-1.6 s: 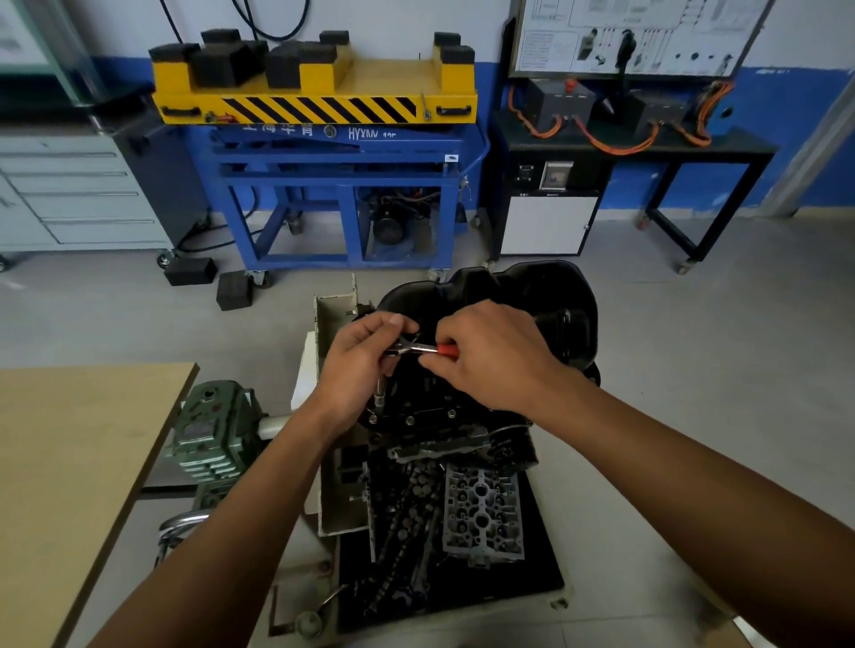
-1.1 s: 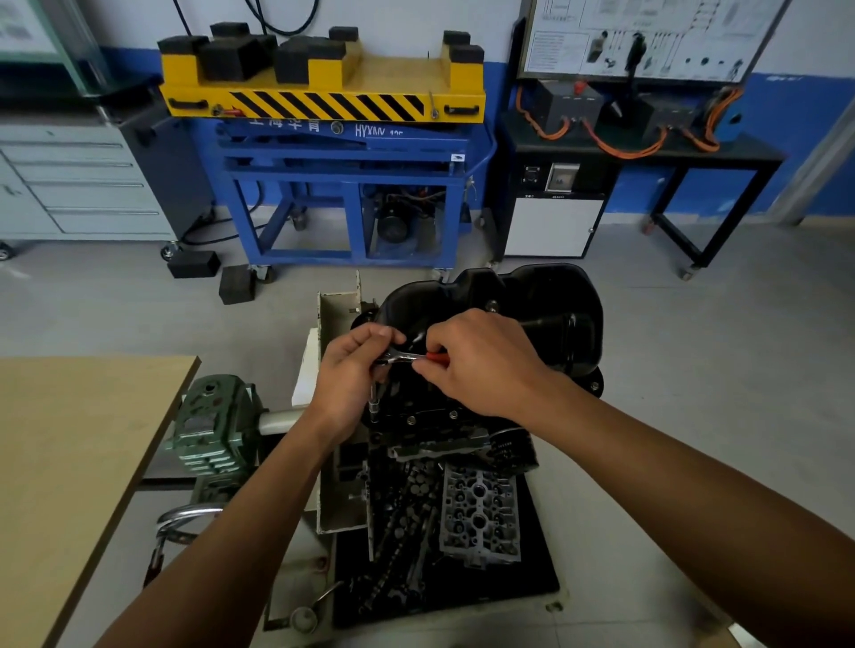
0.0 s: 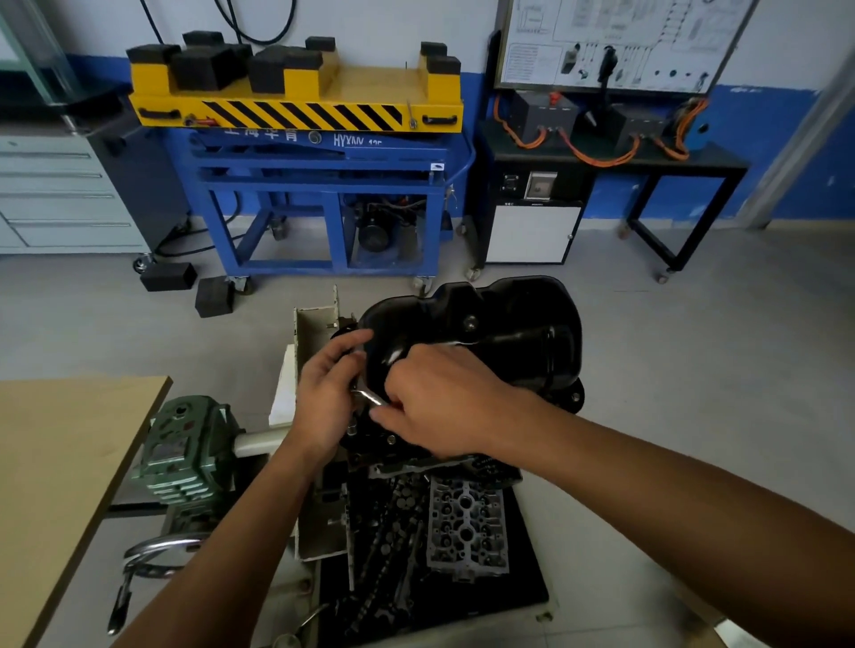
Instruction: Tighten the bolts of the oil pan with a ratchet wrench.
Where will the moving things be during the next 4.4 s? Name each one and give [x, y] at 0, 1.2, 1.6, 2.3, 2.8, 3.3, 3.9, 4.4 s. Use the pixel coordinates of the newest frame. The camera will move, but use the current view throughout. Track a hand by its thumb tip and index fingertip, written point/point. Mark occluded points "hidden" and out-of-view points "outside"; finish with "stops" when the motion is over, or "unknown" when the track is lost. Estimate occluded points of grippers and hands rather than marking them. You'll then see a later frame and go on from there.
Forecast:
ratchet wrench with red handle: [378, 401] [375, 380] [390, 427] [373, 362] [387, 387] [386, 400] [371, 348] [378, 414]
left hand: [356, 354]/[374, 334] [352, 341]/[377, 349] [365, 344]/[385, 357] [361, 355]/[385, 347] [355, 338]/[377, 337] [349, 337]/[379, 348] [371, 348]/[395, 361] [361, 341]/[376, 349]
right hand: [369, 404]/[411, 408] [373, 380]/[415, 386] [357, 425]/[404, 425] [373, 358]/[375, 360] [376, 399]/[420, 391] [386, 415]/[420, 403] [390, 345]/[384, 346] [349, 423]/[405, 421]

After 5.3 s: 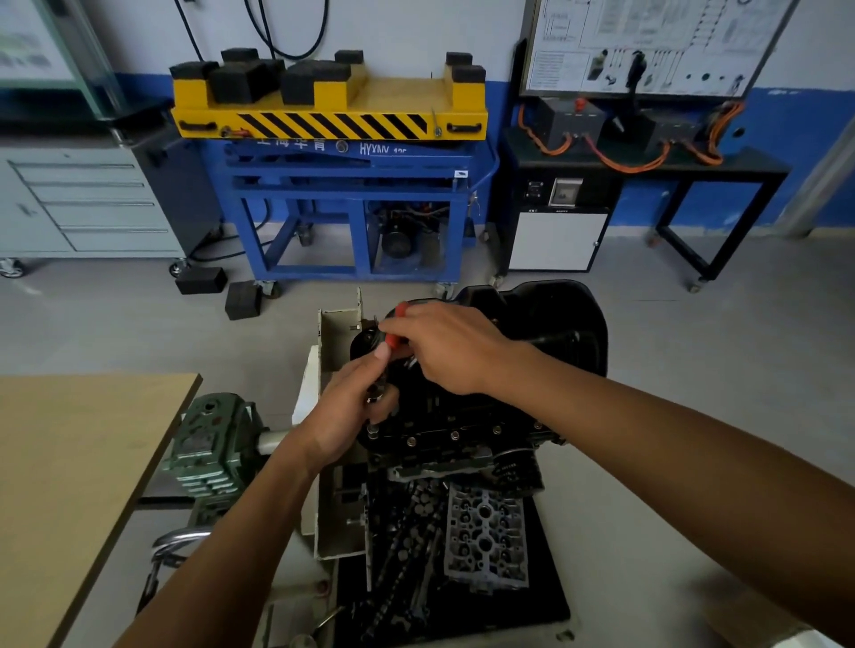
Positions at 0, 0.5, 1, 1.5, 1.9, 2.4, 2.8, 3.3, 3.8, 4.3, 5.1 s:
ratchet wrench with red handle: [391, 346] [411, 370] [410, 407] [397, 350] [413, 391] [406, 410] [399, 367] [395, 355] [401, 400] [377, 344] [384, 409]
left hand: [390, 341]/[422, 350] [371, 340]/[393, 349] [377, 344]/[402, 354] [396, 355]/[416, 355] [388, 343]/[400, 357] [371, 344]/[397, 353] [382, 355]/[406, 344] [366, 346]/[385, 353] [363, 347]/[391, 366] [367, 342]/[395, 376] [354, 343]/[377, 346]
right hand: [422, 350]/[387, 336] [410, 376]/[444, 381] [403, 427]/[455, 421] [420, 345]/[411, 351] [404, 398]/[443, 396] [397, 420]/[435, 412] [423, 350]/[432, 363] [400, 355]/[421, 358] [393, 405]/[422, 393] [410, 350]/[361, 330] [360, 418]/[406, 404]

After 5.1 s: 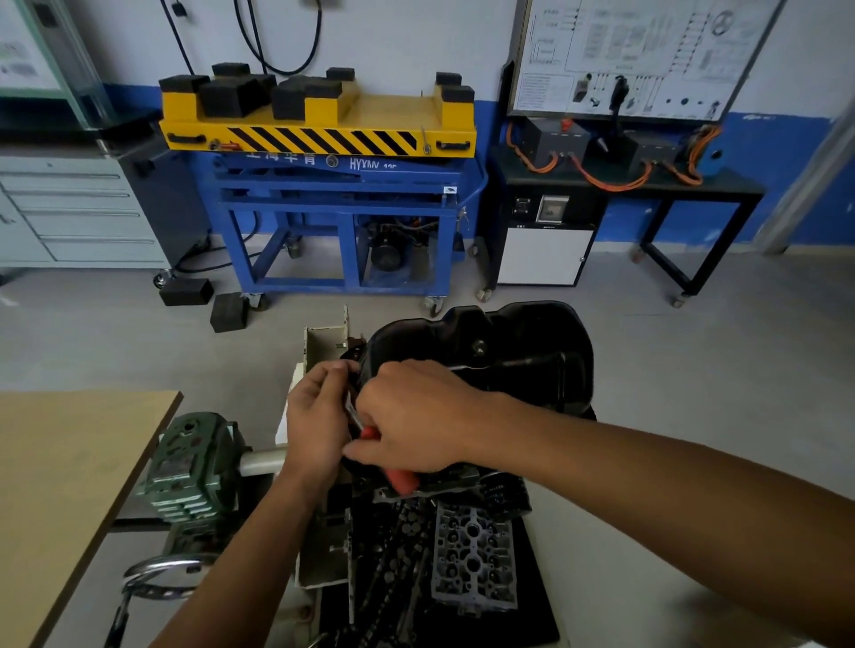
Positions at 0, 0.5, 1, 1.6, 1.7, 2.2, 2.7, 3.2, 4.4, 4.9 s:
ratchet wrench with red handle: [369, 434] [383, 405] [368, 379] [375, 447] [379, 448] [385, 391] [373, 380] [389, 433] [385, 451] [386, 400]
left hand: [339, 365]/[362, 369] [356, 372]/[386, 364] [358, 364]/[383, 377] [348, 365]/[378, 377] [350, 366]/[380, 376] [371, 370]/[402, 378] [353, 366]/[373, 359] [351, 366]/[380, 374] [354, 367]/[375, 363] [345, 363]/[381, 368]
right hand: [343, 445]/[390, 432] [393, 402]/[401, 398] [378, 366]/[362, 365] [351, 464]/[407, 459] [356, 466]/[410, 457] [411, 365]/[419, 382] [385, 378]/[376, 374] [377, 447]/[412, 436] [370, 466]/[416, 457] [411, 386]/[420, 401]

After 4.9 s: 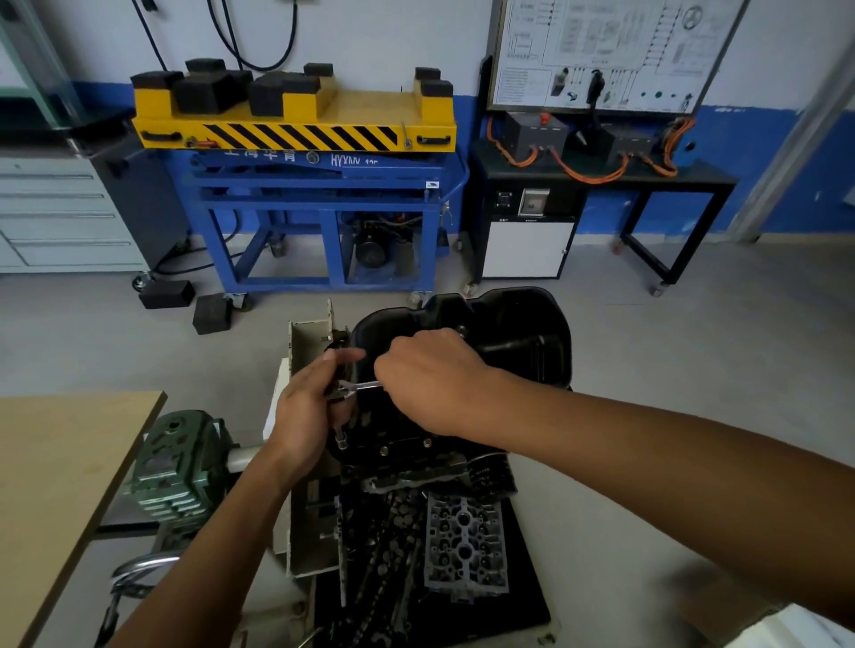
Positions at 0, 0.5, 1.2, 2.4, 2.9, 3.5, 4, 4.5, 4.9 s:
ratchet wrench with red handle: [370, 385] [352, 365] [376, 419] [380, 394] [374, 434] [359, 369] [389, 390] [391, 391] [427, 377]
left hand: [328, 351]/[365, 355] [327, 353]/[368, 370] [336, 359]/[366, 362] [349, 356]/[370, 373] [347, 361]/[370, 374] [369, 371]/[374, 361] [353, 366]/[370, 360] [356, 364]/[375, 372] [386, 352]/[412, 371]
right hand: [394, 370]/[402, 383] [370, 359]/[357, 351] [373, 430]/[407, 422] [373, 395]/[409, 398] [363, 452]/[405, 444] [359, 374]/[367, 357] [364, 394]/[412, 392] [366, 395]/[410, 399] [411, 380]/[439, 384]

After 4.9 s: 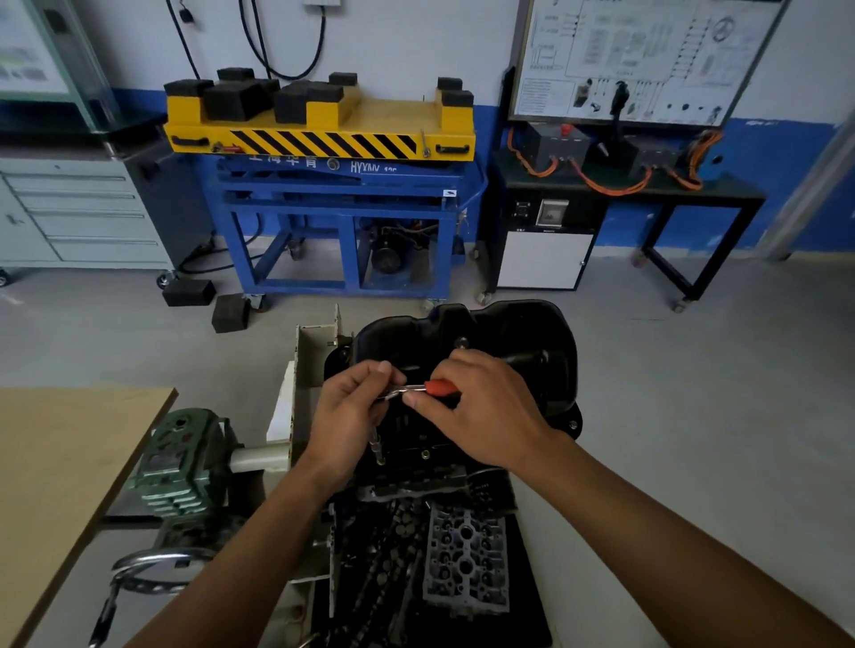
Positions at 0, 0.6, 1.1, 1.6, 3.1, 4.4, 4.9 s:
ratchet wrench with red handle: [423, 389] [427, 410] [432, 395] [433, 414] [482, 415] [526, 382] [538, 386]
left hand: [384, 361]/[408, 382] [387, 370]/[407, 389] [404, 384]/[427, 392] [386, 386]/[415, 372] [437, 369]/[460, 383] [492, 359]/[512, 372] [503, 363]/[528, 381]
right hand: [406, 391]/[436, 396] [411, 415]/[446, 433] [434, 394]/[432, 377] [418, 416]/[444, 424] [478, 422]/[500, 436] [517, 385]/[521, 385] [531, 392]/[534, 389]

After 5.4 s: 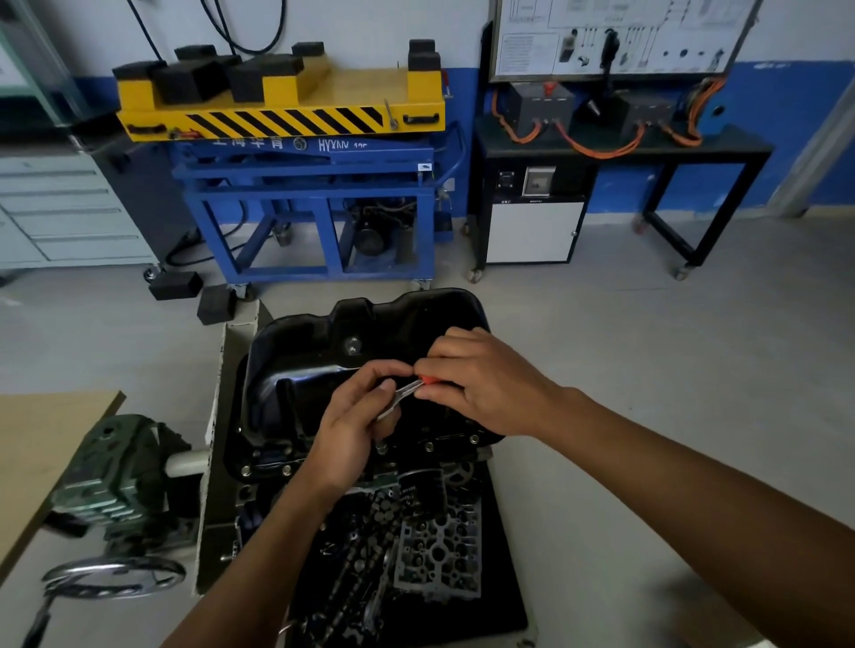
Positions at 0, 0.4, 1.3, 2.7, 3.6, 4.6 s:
ratchet wrench with red handle: [418, 383] [425, 398] [480, 386] [484, 391] [511, 370] [533, 366]
left hand: [389, 377]/[413, 370] [376, 374]/[409, 370] [442, 361]/[466, 381] [449, 376]/[481, 371] [477, 364]/[507, 369] [490, 364]/[516, 375]
right hand: [419, 386]/[421, 375] [402, 405]/[444, 411] [459, 391]/[489, 397] [461, 405]/[492, 392] [494, 378]/[510, 377] [511, 389]/[553, 373]

